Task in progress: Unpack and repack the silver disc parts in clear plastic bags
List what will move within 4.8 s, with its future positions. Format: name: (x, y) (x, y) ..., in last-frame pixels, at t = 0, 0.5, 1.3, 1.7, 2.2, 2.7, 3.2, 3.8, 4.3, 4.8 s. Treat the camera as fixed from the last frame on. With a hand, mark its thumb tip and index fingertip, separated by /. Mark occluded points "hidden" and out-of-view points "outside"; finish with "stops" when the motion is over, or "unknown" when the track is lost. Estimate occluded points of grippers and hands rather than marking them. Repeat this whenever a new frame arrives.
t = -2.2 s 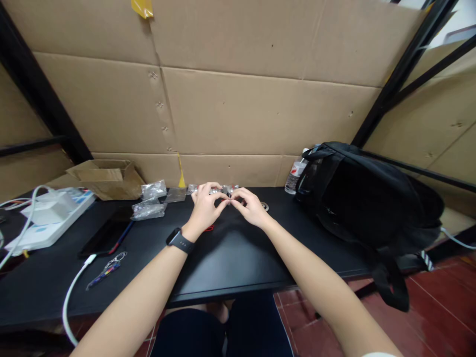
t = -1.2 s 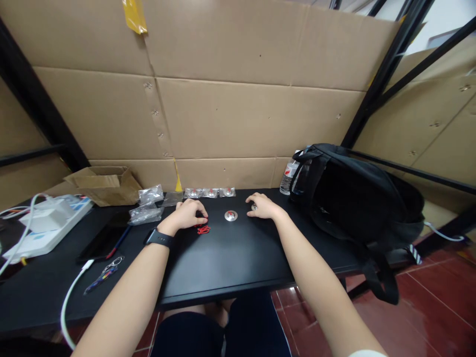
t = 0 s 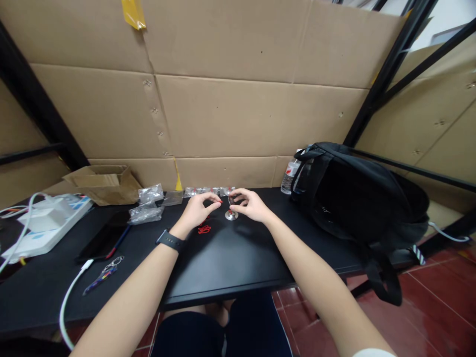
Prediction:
silver metal disc: (231, 215) (231, 215) (231, 215) (231, 215) (231, 215) (231, 215) (231, 215) (230, 216) (227, 202) (226, 205)
silver metal disc: (232, 199) (226, 199) (222, 198) (221, 201) (222, 206) (219, 206) (220, 209) (219, 211) (220, 203) (221, 206)
short red cord: (231, 213) (231, 213) (231, 213) (231, 213) (231, 213) (231, 213) (232, 213) (232, 213) (230, 202) hidden
left hand: (221, 203)/(220, 203) (221, 200)/(223, 201) (223, 199)/(224, 200) (225, 201)/(225, 202) (228, 216)/(229, 198) (226, 212)/(223, 201) (226, 215)/(225, 212) (218, 208)/(219, 210) (219, 203)/(218, 202) (223, 204)/(222, 205)
right hand: (231, 208)/(230, 197) (225, 209)/(228, 193) (226, 203)/(229, 201) (226, 204)/(227, 204) (229, 207)/(229, 209) (232, 206)/(232, 207) (228, 210)/(228, 211) (233, 214)/(229, 216) (229, 201)/(230, 200) (227, 202)/(227, 197)

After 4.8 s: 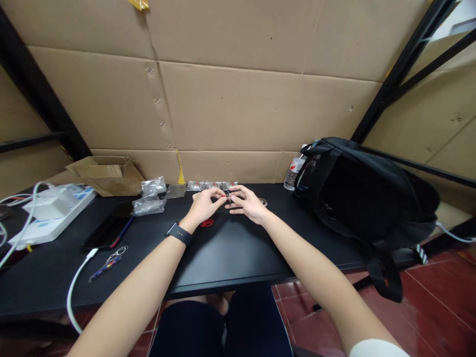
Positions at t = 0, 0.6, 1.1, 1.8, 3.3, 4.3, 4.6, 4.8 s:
silver metal disc: (230, 199) (236, 192) (253, 184) (252, 199) (244, 210) (243, 202) hidden hidden
silver metal disc: (227, 199) (235, 192) (251, 184) (250, 199) (242, 210) (241, 202) hidden hidden
small clear plastic bag: (176, 191) (175, 188) (191, 181) (236, 201) (233, 203) (237, 204) (234, 196) (234, 202)
short red cord: (225, 199) (230, 191) (246, 180) (247, 202) hidden hidden hidden hidden
left hand: (227, 198)/(225, 199) (184, 198)/(190, 188) (194, 186)/(195, 187) (234, 220)/(239, 216) (228, 223)/(240, 219) (229, 208)/(230, 207) (226, 202)/(224, 204) (223, 204)/(223, 195)
right hand: (231, 196)/(230, 191) (238, 190)/(235, 184) (250, 184)/(252, 176) (249, 210)/(245, 200) (244, 217)/(240, 212) (247, 210)/(241, 202) (241, 201)/(242, 202) (242, 202)/(241, 193)

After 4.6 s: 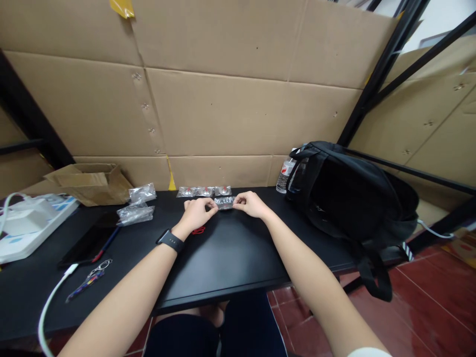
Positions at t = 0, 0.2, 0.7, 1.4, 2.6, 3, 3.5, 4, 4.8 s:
silver metal disc: hidden hidden hidden hidden hidden (252, 203) (239, 199) (219, 201) (218, 202)
small clear plastic bag: (225, 202) (225, 208) (224, 211) (221, 206) (238, 190) stops
short red cord: hidden hidden hidden hidden (200, 214) (205, 207) (214, 203) (217, 202) (221, 206)
left hand: (217, 208)/(216, 210) (214, 210)/(215, 201) (220, 216)/(220, 214) (209, 204)/(212, 201) (197, 215)/(197, 218) (204, 208)/(203, 209) (212, 202)/(213, 205) (217, 203)/(218, 204) (216, 202)/(219, 204)
right hand: (233, 207)/(234, 207) (234, 207)/(233, 198) (231, 213)/(226, 210) (227, 211)/(223, 210) (234, 200)/(235, 193) (251, 211)/(248, 202) (239, 206)/(236, 195) (218, 211)/(220, 197) (221, 200)/(221, 203)

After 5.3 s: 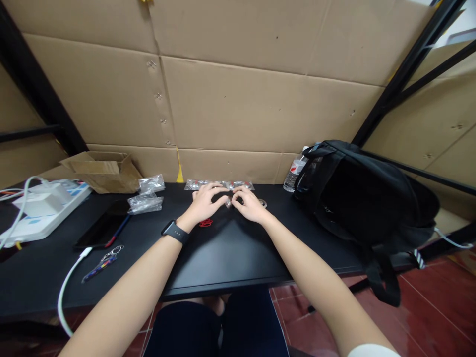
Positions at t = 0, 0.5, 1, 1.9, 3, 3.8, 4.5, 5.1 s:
silver metal disc: (228, 202) (231, 206) (236, 208) (236, 208) (236, 208) (236, 208) (234, 207) (232, 203)
silver metal disc: (263, 203) (263, 203) (261, 202) (239, 193) (228, 192) (228, 200) (225, 209) (225, 204)
short red cord: hidden hidden (206, 214) (221, 197) (226, 194) (230, 202) (223, 207) (222, 202)
left hand: (226, 197)/(229, 193) (212, 201)/(212, 204) (208, 214)/(207, 216) (223, 197)/(221, 198) (224, 194)/(225, 195) (229, 199)/(229, 198) (223, 207)/(224, 209) (221, 202)/(222, 204)
right hand: (232, 202)/(233, 204) (236, 201)/(236, 203) (261, 209)/(257, 200) (237, 203)/(236, 189) (228, 203)/(232, 195) (232, 202)/(232, 204) (238, 207)/(234, 205) (236, 201)/(234, 201)

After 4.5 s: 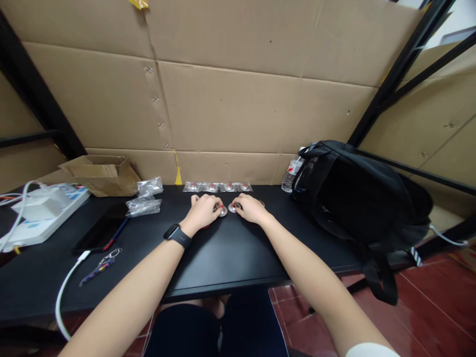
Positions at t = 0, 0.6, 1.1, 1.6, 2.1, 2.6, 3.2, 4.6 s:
silver metal disc: (232, 208) (230, 204) (226, 203) (225, 206) (227, 205) (229, 202) (245, 196) (235, 203)
silver metal disc: (222, 210) (222, 205) (224, 203) (223, 206) (225, 205) (226, 202) (244, 196) (234, 203)
small clear plastic bag: hidden hidden hidden (144, 204) (148, 200) (156, 181) (228, 202) (229, 207)
short red cord: (234, 205) (232, 201) (229, 203) (229, 206) (231, 206) (232, 203) (247, 196) hidden
short red cord: (221, 208) (220, 203) (222, 204) (220, 206) (219, 206) (220, 203) (240, 198) hidden
left hand: (221, 208)/(222, 210) (219, 203)/(220, 205) (222, 203)/(222, 204) (221, 207)/(221, 208) (152, 206)/(152, 196) (164, 187)/(164, 185) (227, 220)/(232, 214) (226, 224)/(232, 220)
right hand: (236, 208)/(232, 206) (234, 202)/(232, 202) (227, 205)/(224, 197) (222, 215)/(221, 200) (222, 215)/(222, 200) (224, 210)/(224, 197) (239, 204)/(238, 191) (230, 206)/(232, 200)

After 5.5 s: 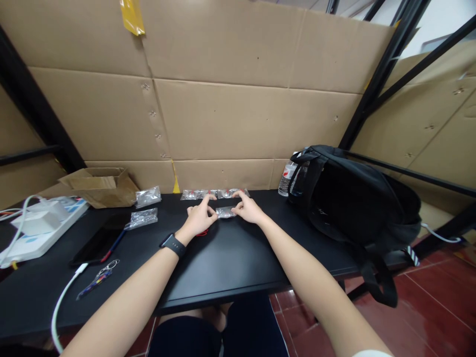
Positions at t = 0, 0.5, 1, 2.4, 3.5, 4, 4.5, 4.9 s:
silver metal disc: (256, 210) (256, 210) hidden (238, 205) (221, 204) (221, 204) (221, 217) (231, 218)
small clear plastic bag: (225, 212) (224, 214) (208, 205) hidden hidden hidden (196, 202) (196, 202)
short red cord: hidden hidden hidden (214, 215) (219, 206) (221, 206) (225, 214) (233, 215)
left hand: (215, 215)/(219, 202) (218, 220)/(221, 216) (200, 204)/(200, 205) (212, 215)/(215, 212) (218, 206)/(219, 206) (220, 205)/(220, 207) (225, 221)/(226, 213) (199, 211)/(199, 211)
right hand: (233, 211)/(231, 200) (230, 216)/(225, 213) (233, 209)/(230, 203) (238, 214)/(234, 201) (220, 215)/(225, 204) (223, 209)/(224, 208) (226, 212)/(226, 213) (233, 212)/(233, 213)

